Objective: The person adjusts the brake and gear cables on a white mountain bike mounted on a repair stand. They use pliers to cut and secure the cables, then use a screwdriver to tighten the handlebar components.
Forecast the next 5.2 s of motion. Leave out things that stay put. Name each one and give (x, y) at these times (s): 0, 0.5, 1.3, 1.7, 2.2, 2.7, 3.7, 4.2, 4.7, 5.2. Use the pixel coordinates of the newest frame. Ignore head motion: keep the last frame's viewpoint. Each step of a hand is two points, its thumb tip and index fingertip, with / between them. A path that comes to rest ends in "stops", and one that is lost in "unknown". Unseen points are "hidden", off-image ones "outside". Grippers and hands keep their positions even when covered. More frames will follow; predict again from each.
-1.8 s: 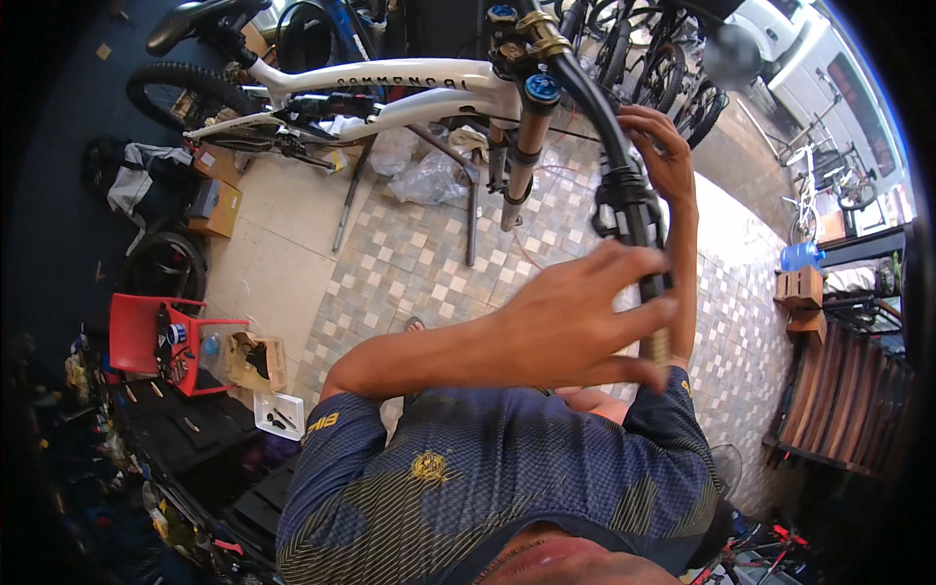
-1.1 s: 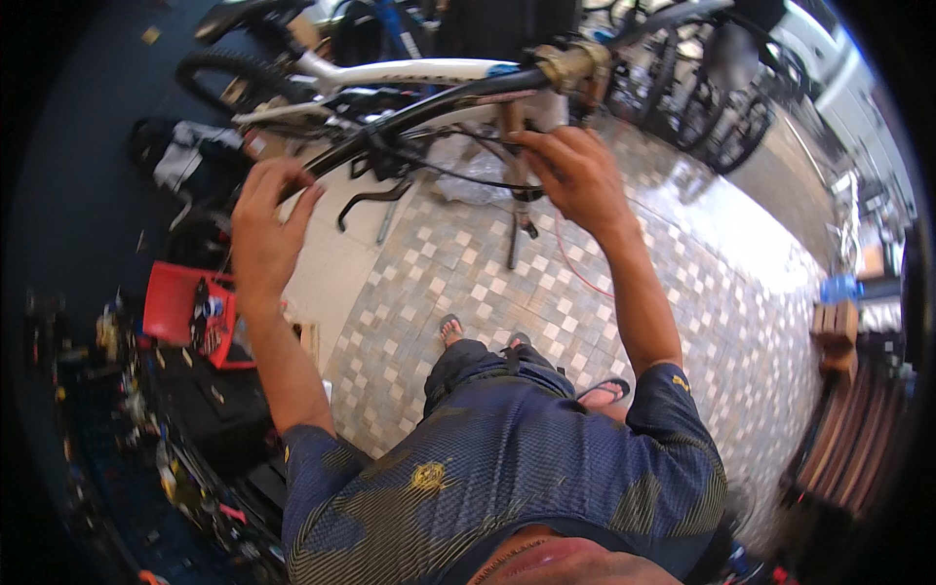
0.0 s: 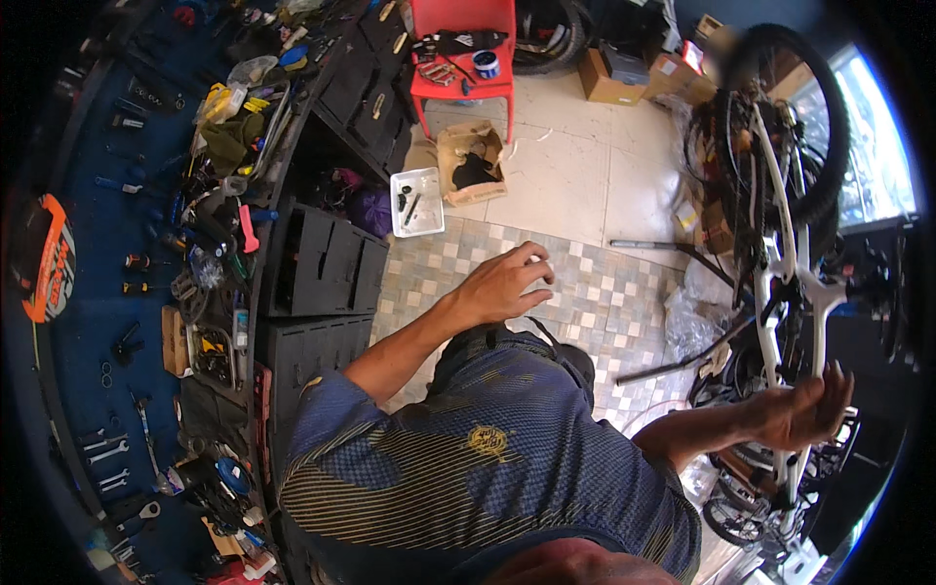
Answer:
left hand: (549, 296)/(548, 281) (483, 188)/(477, 181) (458, 123)/(451, 123) (431, 88)/(427, 96) (442, 89)/(442, 95) (344, 40)/(333, 36) (317, 63)/(304, 71) (320, 59)/(306, 64) (399, 74)/(390, 67) (647, 361)/(654, 361)
right hand: (823, 387)/(842, 387) (577, 80)/(572, 71) (511, 73)/(509, 74) (507, 84)/(505, 86) (540, 81)/(538, 79) (499, 71)/(495, 70) (335, 12)/(336, 10) (393, 40)/(392, 40) (603, 157)/(607, 161) (652, 364)/(642, 363)

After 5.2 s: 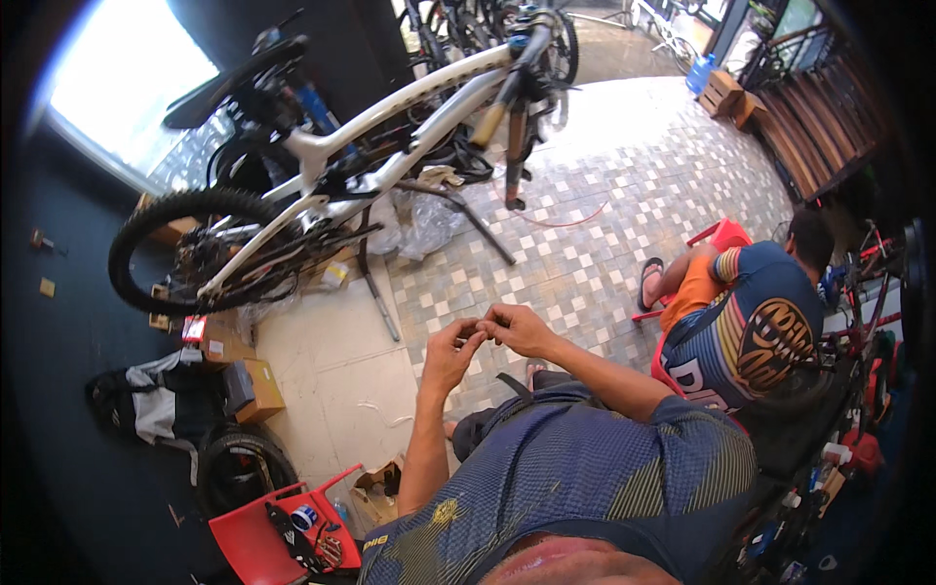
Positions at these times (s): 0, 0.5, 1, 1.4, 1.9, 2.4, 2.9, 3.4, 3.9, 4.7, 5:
black cable housing: hidden hidden outside (598, 44) (582, 50) (589, 77) (585, 75) (579, 74) (576, 86) (584, 81) (586, 88)
left hand: (481, 334)/(477, 322) (546, 228)/(547, 223) (614, 152)/(610, 146) (580, 44)/(566, 33) (575, 44)/(565, 36) (579, 61)/(562, 49) (575, 66)/(562, 52) (571, 77)/(553, 61) (568, 90)/(561, 81) (580, 77)/(573, 81) (582, 84)/(578, 88)
right hand: (480, 325)/(486, 330) (561, 214)/(562, 216) outside (602, 48)/(592, 36) (595, 57)/(588, 44) (599, 83)/(594, 67) (596, 81)/(589, 67) (589, 84)/(582, 70) (591, 91)/(583, 79) (594, 87)/(588, 80) (593, 94)/(589, 88)

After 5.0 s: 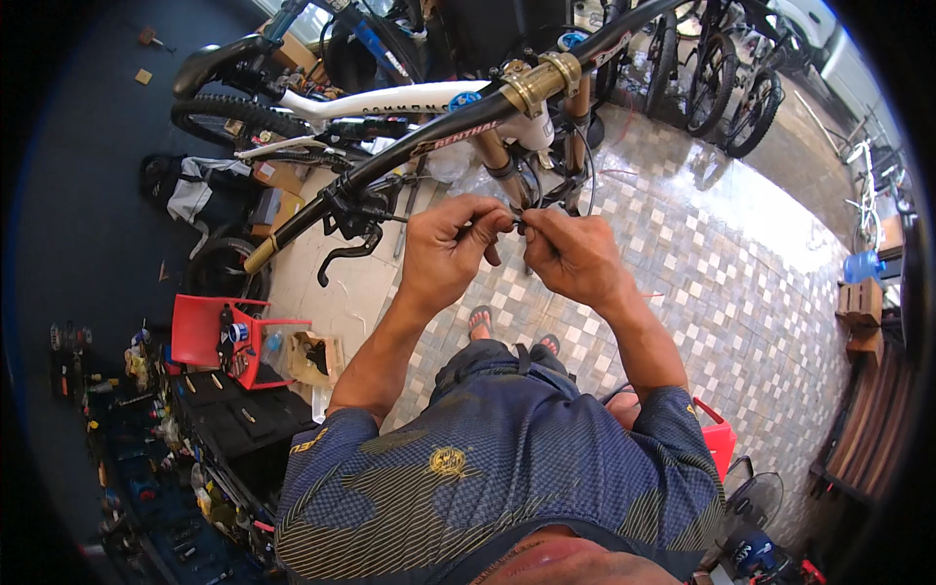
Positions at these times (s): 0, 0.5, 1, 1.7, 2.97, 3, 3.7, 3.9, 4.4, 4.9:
black cable housing: (518, 221) (541, 204) hidden hidden (472, 175) (473, 176) (512, 162) (555, 165) (590, 150) (642, 129)
left hand: (503, 216)/(504, 214) (512, 195)/(520, 172) (526, 151)/(570, 205) (549, 190)/(554, 195) (411, 184)/(418, 165) (408, 185)/(417, 167) (406, 180)/(421, 166) (431, 196)/(443, 160) (288, 185)/(298, 182) (248, 166)/(252, 163)
right hand: (529, 234)/(525, 223) (553, 220)/(545, 210) (546, 218)/(533, 203) (551, 218)/(550, 203) (500, 174)/(507, 169) (507, 175)/(514, 166) (589, 123)/(589, 105) (593, 113)/(593, 102) (642, 112)/(646, 108) (673, 130)/(688, 131)

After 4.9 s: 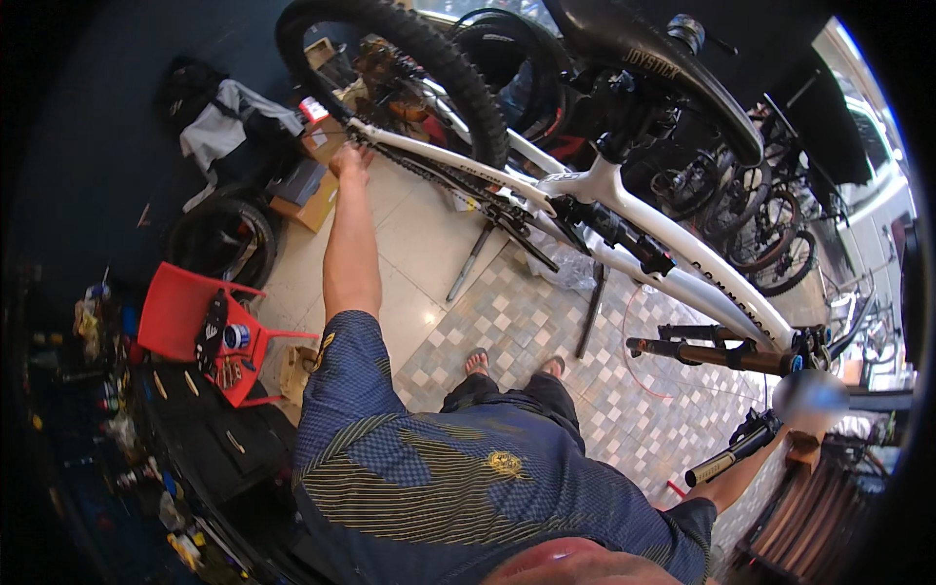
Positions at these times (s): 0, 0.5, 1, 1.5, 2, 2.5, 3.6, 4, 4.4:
black cable housing: (821, 399) (851, 414) (845, 404) (835, 406) (825, 407) (816, 409) (774, 378) (771, 394) (770, 396)
left hand: (353, 142)/(356, 140) (343, 123)/(348, 126) (332, 126)/(336, 128) (314, 133)/(318, 135) (315, 136)/(318, 140) (485, 264)/(487, 264) (749, 373)/(741, 373) (761, 398)/(753, 394) (765, 401)/(753, 401)
right hand: (816, 382)/(818, 379) (795, 402)/(802, 404) (778, 395)/(790, 399) (774, 385)/(790, 385) (776, 369)/(793, 366) (809, 426)/(819, 409) (788, 375)/(784, 369) (784, 385)/(782, 377) (783, 389)/(772, 385)

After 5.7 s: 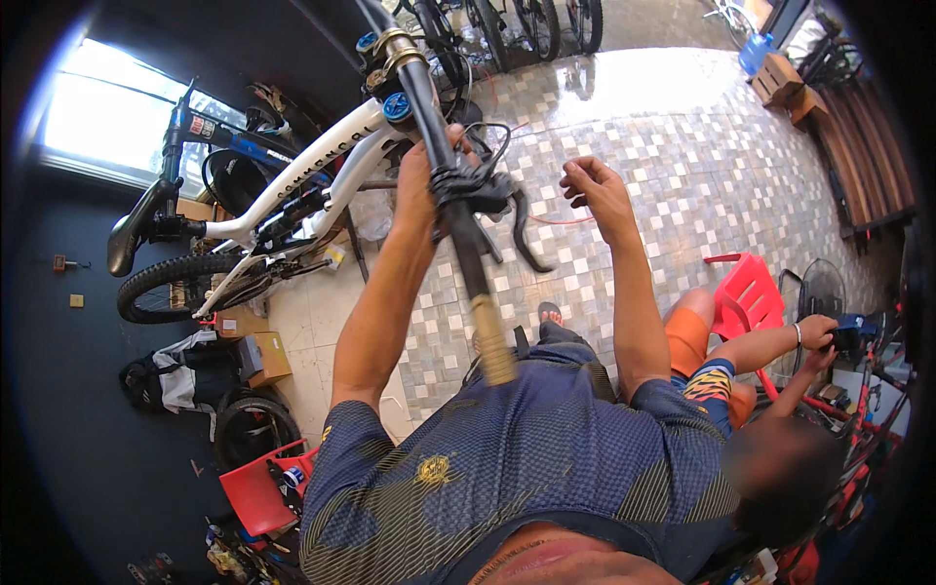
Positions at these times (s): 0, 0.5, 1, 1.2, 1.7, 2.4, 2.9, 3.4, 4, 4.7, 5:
black handlebar with gold stem and fork: (401, 53) (382, 47) (408, 48) (385, 58) hidden hidden hidden hidden hidden hidden hidden
left hand: (455, 124)/(460, 140) (502, 50)/(509, 55) (492, 112)/(505, 111) (438, 130)/(463, 159) (377, 453)/(385, 456) (335, 496)/(343, 497) (336, 524)/(342, 525) (339, 522)/(348, 521) (340, 514)/(349, 512) (409, 545)/(420, 543) (353, 578)/(358, 576)
right hand: (570, 165)/(566, 171) (604, 169)/(599, 172) (563, 185)/(563, 184) (502, 238)/(508, 240) (427, 376)/(429, 366) (309, 432)/(309, 427) (283, 495)/(285, 494) (293, 540)/(296, 541) outside outside outside

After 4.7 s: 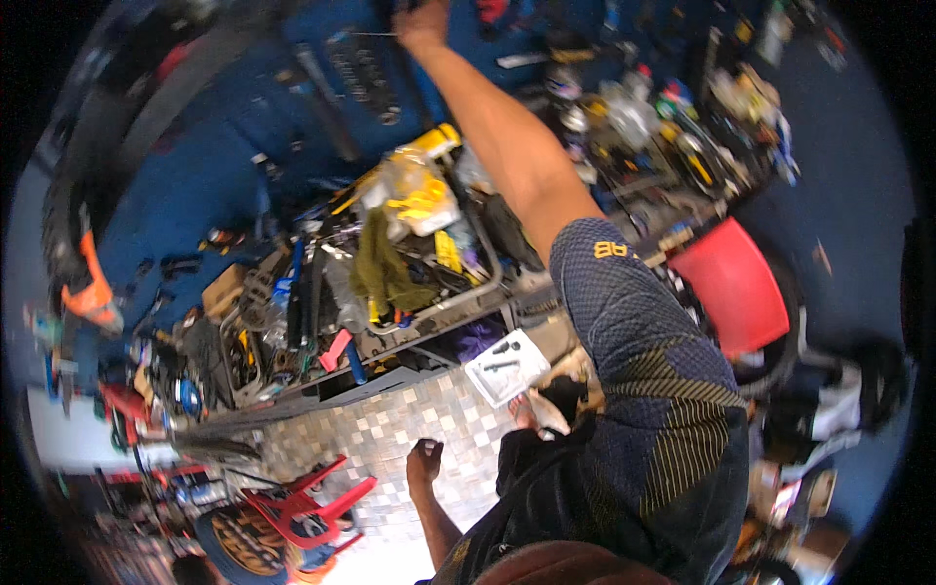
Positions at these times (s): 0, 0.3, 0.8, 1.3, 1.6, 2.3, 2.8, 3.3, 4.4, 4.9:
black-handled cable cutter pliers: (408, 9) (611, 174) (744, 414) (743, 367) (681, 370) (658, 570) outside outside outside outside
left hand: (441, 443)/(432, 444) (494, 366)/(490, 363) (636, 155)/(624, 145) (629, 145)/(620, 146) (617, 377)/(611, 376) (675, 573)/(679, 557) (705, 576)/(709, 565) (717, 571)/(710, 574) (738, 574)/outside outside
right hand: (397, 3)/outside (607, 184)/(599, 181) (749, 411)/(735, 416) (741, 371)/(736, 378) (687, 377)/(672, 374) (663, 573)/(636, 581) outside outside outside outside

